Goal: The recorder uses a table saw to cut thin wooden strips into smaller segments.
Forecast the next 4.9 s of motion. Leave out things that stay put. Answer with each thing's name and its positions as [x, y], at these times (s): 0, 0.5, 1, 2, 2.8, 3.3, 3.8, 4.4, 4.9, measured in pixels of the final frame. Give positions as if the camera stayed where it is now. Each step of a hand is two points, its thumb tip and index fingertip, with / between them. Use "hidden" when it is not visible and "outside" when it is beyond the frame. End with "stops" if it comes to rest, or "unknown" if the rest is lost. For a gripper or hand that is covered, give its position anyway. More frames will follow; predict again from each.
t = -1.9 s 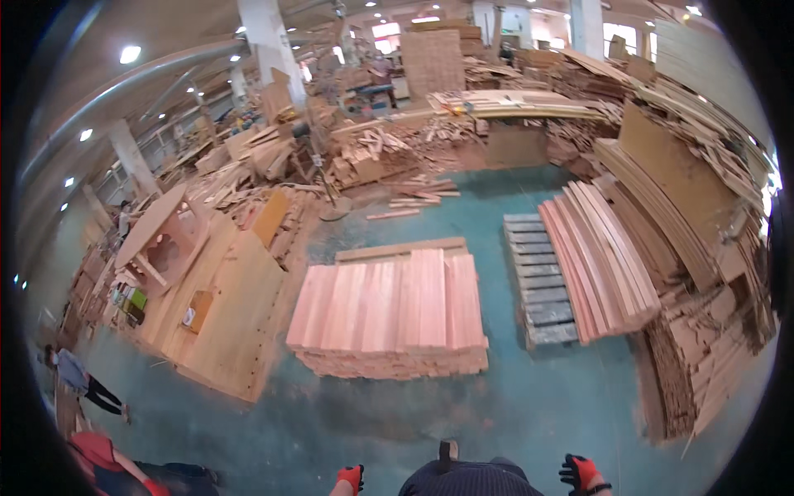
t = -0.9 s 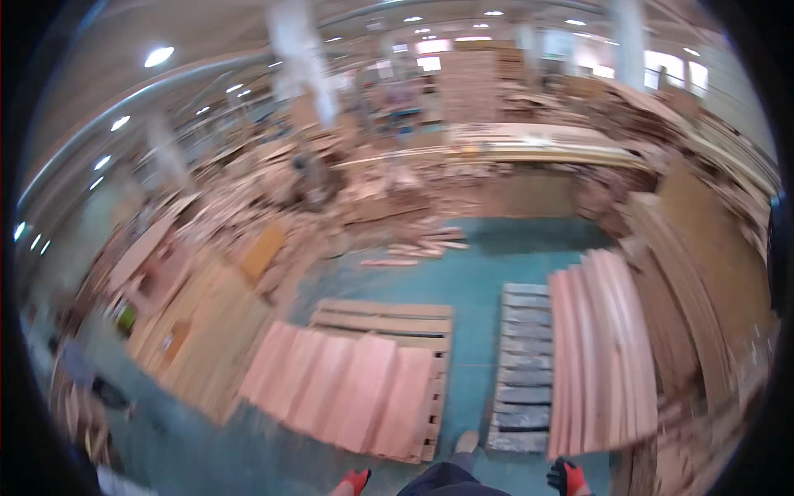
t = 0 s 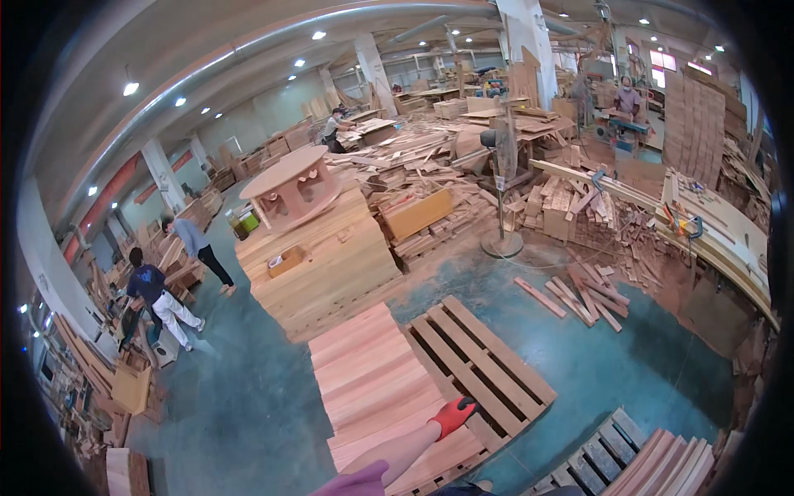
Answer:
left hand: [477, 405]/[475, 404] [547, 369]/[543, 371] [613, 310]/[600, 315] [735, 336]/[733, 339] unknown
right hand: outside [666, 466]/[659, 467] [690, 452]/[682, 453] [689, 443]/[675, 451] [663, 393]/[654, 394] [655, 366]/[648, 381] [665, 382]/[663, 378] [673, 358]/[671, 359] [668, 376]/[664, 373]

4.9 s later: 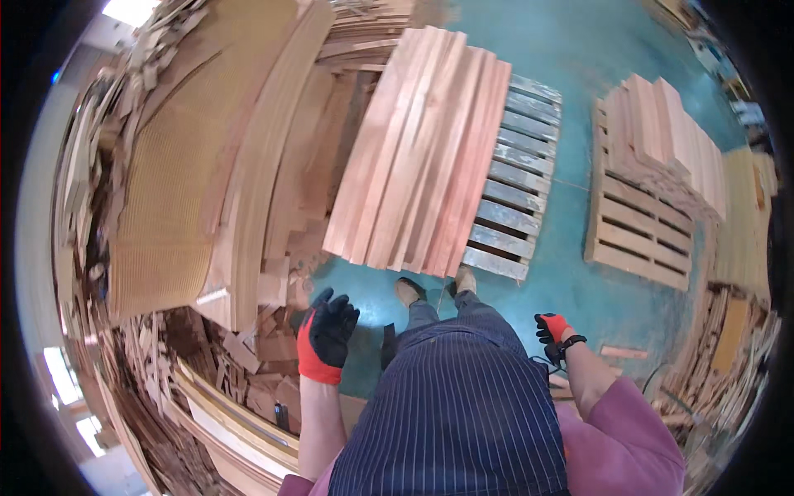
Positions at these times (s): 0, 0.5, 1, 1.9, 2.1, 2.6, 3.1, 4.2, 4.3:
bundle of long wooden strips: [428, 155] [428, 155] [428, 155] [425, 185] [427, 195] [419, 190] [437, 195] [425, 191] [425, 191]
left hand: [318, 306]/[328, 291] [329, 352]/[336, 352] [362, 297]/[367, 305] [395, 282]/[400, 283] [394, 286]/[395, 288] [380, 272]/[375, 272] [361, 282]/[360, 284] [375, 270]/[385, 266] [376, 271]/[386, 266]
right hand: [536, 315]/[536, 319] [493, 250]/[496, 248] [415, 222]/[433, 213] [412, 210]/[430, 210] [418, 216]/[430, 213] [418, 209]/[425, 213] [429, 194]/[443, 197] [416, 178]/[420, 176] [417, 179]/[420, 176]

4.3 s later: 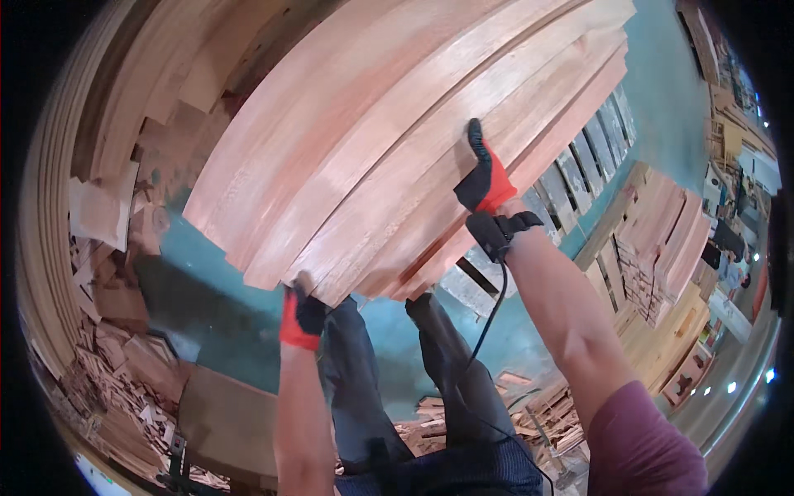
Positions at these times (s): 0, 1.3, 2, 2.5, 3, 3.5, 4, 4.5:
bundle of long wooden strips: [453, 155] [439, 168] [483, 154] [656, 274] outside outside outside outside
left hand: [297, 273]/[314, 257] [338, 305]/[304, 275] [339, 339]/[303, 300] [351, 474]/[329, 452] outside outside outside outside
right hand: [471, 137]/[465, 124] [491, 146]/[468, 149] [548, 151]/[516, 162] [540, 280]/[487, 243] [645, 389]/[594, 343] outside outside outside

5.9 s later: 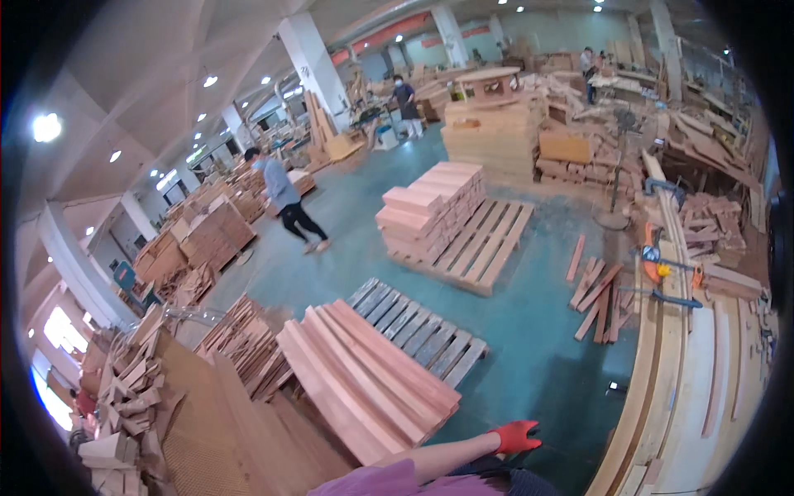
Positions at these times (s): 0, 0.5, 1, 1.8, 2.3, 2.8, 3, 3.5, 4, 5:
left hand: [537, 443]/[536, 426] [531, 422]/[531, 411] [581, 442]/[587, 438] [625, 492]/[632, 477] outside/[656, 495] [667, 462]/[677, 441] [657, 450]/[671, 435] [685, 419]/[679, 421] [662, 442]/[673, 429] [669, 426]/[680, 416]

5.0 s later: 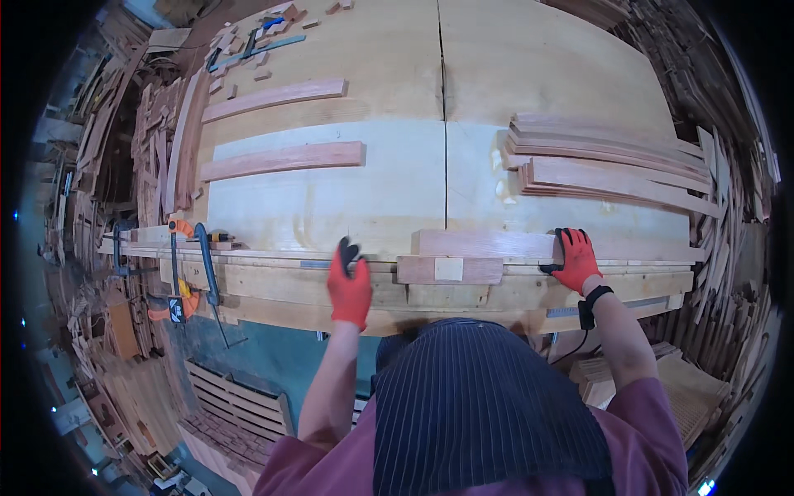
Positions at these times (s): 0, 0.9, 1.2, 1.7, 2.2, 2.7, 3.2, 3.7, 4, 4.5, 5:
long thin wooden strips: [564, 247] [574, 255] [568, 248] [577, 252] [587, 248] [584, 243] [424, 235] [375, 228] [424, 241] [452, 244] [455, 242]
small wooden offcut: hidden hidden hidden hidden [429, 243] [399, 186] hidden hidden hidden hidden hidden
left hand: [360, 260]/[345, 239] [319, 403]/[319, 395] [329, 447]/[328, 441] [333, 426]/[327, 418] [416, 245]/[404, 216] [402, 185]/[391, 181] [190, 263]/[181, 258] [239, 302]/[220, 297] [347, 266]/[329, 220] [352, 266]/[343, 222] [353, 261]/[344, 218]
right hand: [550, 270]/[562, 230] [544, 264]/[561, 227] [542, 257]/[561, 221] [536, 262]/[558, 227] [562, 254]/[567, 230] [577, 247]/[582, 234] [408, 238]/[414, 222] [361, 235]/[374, 224] [431, 253]/[436, 205] [546, 276]/[556, 234] [545, 272]/[557, 233]

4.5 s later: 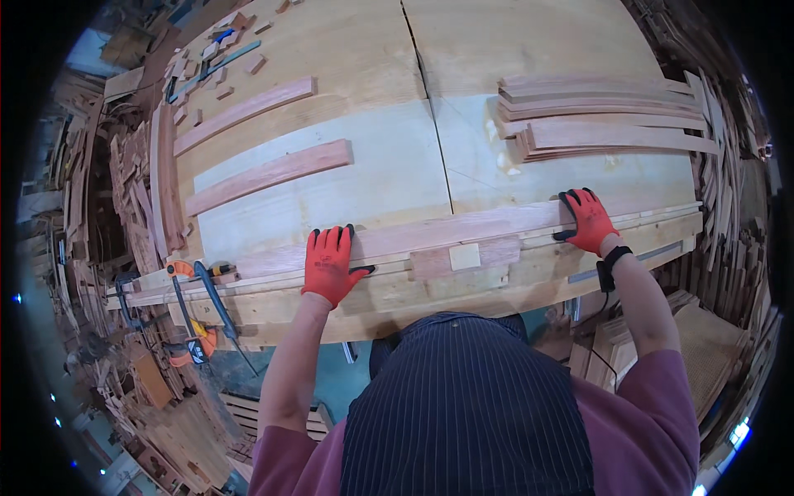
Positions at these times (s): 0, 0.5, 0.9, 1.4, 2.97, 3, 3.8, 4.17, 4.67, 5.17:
long thin wooden strips: [465, 227] [466, 221] [464, 223] [458, 215] [575, 203] [576, 204] [596, 207] [484, 220] [362, 233] [383, 240]
short wooden strip segment: hidden hidden hidden hidden [326, 176] [313, 164] [242, 123] [243, 140] stops
left hand: [366, 271]/[346, 228] [366, 266]/[347, 223] [364, 263]/[344, 222] [363, 257]/[340, 216] [295, 204]/[284, 192] [286, 189]/[276, 179] [250, 186]/[223, 178] [222, 195]/[189, 194] [241, 347]/[222, 357] [352, 273]/[330, 227]
right hand: [563, 239]/[565, 195] [561, 235]/[566, 193] [557, 234]/[565, 194] [552, 227]/[563, 189] [556, 231]/[563, 192] [557, 231]/[564, 193] [597, 209]/[596, 192] [488, 228]/[480, 205] [354, 244]/[353, 229] [423, 265]/[413, 232]

